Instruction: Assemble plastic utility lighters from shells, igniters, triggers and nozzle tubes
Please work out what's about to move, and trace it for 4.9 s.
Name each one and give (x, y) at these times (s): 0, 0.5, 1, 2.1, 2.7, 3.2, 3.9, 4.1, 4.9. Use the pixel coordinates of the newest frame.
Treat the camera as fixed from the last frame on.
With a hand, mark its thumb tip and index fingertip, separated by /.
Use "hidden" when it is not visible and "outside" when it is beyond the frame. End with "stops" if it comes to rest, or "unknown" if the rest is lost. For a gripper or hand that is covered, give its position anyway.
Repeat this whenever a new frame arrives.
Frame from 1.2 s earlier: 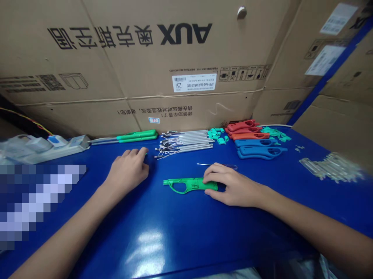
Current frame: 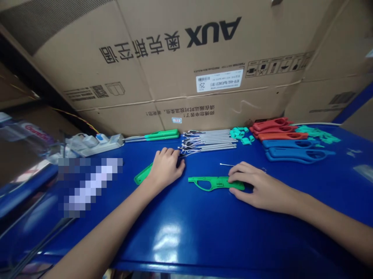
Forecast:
metal nozzle tube with wired igniter: (210, 149) (211, 149) (214, 151) (214, 151) (215, 154) (217, 153) stops
small teal plastic trigger: hidden hidden hidden hidden hidden hidden (317, 114) (243, 148) (214, 176)
left hand: (183, 159)/(180, 156) (182, 158)/(182, 160) (186, 157)/(186, 156) (187, 155)/(185, 161) (191, 162)/(189, 164) (192, 161)/(191, 161) (197, 166)/(199, 167) (201, 172)/(205, 169) (212, 182)/(216, 177)
right hand: (231, 188)/(229, 187) (232, 188)/(228, 187) (232, 189)/(229, 187) (232, 186)/(230, 185) (267, 141)/(259, 139) unknown

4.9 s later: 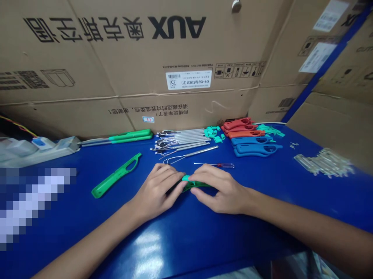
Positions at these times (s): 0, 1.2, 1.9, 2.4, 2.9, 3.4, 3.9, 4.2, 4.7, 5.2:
green lighter shell half: (191, 185) hidden (190, 192) (188, 194) (190, 193) (194, 190) (195, 187) stops
small teal plastic trigger: (186, 178) (191, 178) (191, 185) (196, 186) (193, 187) (188, 186) stops
left hand: (185, 184)/(188, 179) (187, 187)/(189, 188) (186, 189)/(193, 181) (186, 189)/(194, 185) (184, 187)/(191, 185) (182, 185)/(185, 185) (180, 186)/(186, 185) (179, 184)/(185, 182) stops
right hand: (196, 189)/(186, 184) (191, 187)/(184, 188) (191, 186)/(195, 196) (193, 174)/(194, 193) (194, 172)/(194, 186) (198, 207)/(193, 187) (201, 192)/(194, 186) stops

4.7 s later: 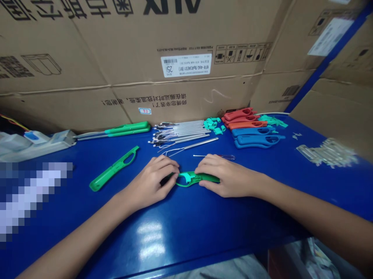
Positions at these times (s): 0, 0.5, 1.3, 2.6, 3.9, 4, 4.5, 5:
metal nozzle tube with wired igniter: (191, 146) (191, 146) (191, 146) (191, 146) (190, 147) (190, 147) (194, 153) (197, 161)
left hand: (176, 177)/(180, 177) (178, 176)/(181, 176) (178, 177)/(180, 179) (186, 188)/(186, 180) (164, 160)/(163, 161) (164, 161)/(164, 162) (170, 164)/(170, 165) (176, 189)/(179, 178)
right hand: (200, 183)/(194, 178) (201, 183)/(195, 178) (199, 187)/(187, 179) (199, 185)/(190, 181) (200, 186)/(192, 178) (200, 185)/(192, 178) (199, 173)/(190, 163) (201, 169)/(188, 162)

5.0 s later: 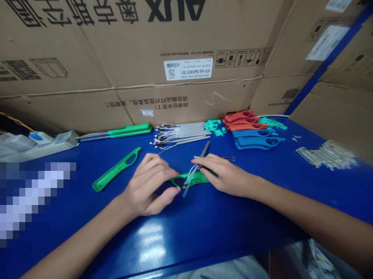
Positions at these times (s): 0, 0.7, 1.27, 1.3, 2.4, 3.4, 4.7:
metal nozzle tube with wired igniter: (199, 162) (195, 169) (194, 170) (193, 170) (182, 164) (177, 156) (167, 175)
left hand: (178, 189)/(182, 179) (178, 175)/(184, 162) (172, 170)/(178, 164) (172, 169)/(178, 164) (159, 165)/(160, 165) (153, 157)/(156, 155) (160, 179)/(170, 174)
right hand: (202, 170)/(190, 163) (203, 176)/(193, 175) (201, 176)/(194, 169) (202, 177)/(194, 168) (204, 172)/(200, 163) (212, 160)/(204, 155) (202, 171)/(197, 170)

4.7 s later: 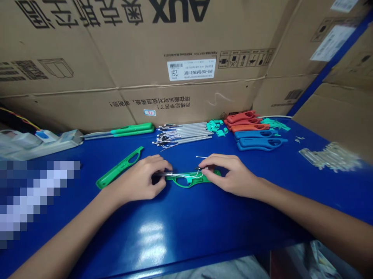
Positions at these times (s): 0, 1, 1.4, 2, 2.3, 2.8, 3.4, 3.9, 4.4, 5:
metal nozzle tube with wired igniter: (170, 174) (174, 190) (171, 188) (172, 175) (172, 175) (172, 173) (169, 176) (170, 179) stops
small teal plastic trigger: (189, 180) (188, 178) (186, 173) (177, 164) (177, 165) (177, 167) (176, 167) (178, 169) stops
left hand: (162, 177)/(172, 173) (183, 177)/(186, 177) (180, 172)/(181, 174) (170, 163)/(169, 165) (170, 164)/(169, 165) (170, 165)/(169, 169) (169, 165)/(167, 167) (171, 167)/(169, 169) (170, 166)/(168, 169) (170, 166)/(170, 166)
right hand: (204, 170)/(199, 170) (201, 195)/(200, 194) (202, 195)/(201, 195) (205, 174)/(201, 176) (204, 175)/(201, 176) (204, 175)/(200, 175) (202, 175)/(198, 175) (202, 176)/(199, 178) (205, 176)/(201, 179) (206, 176)/(202, 182)

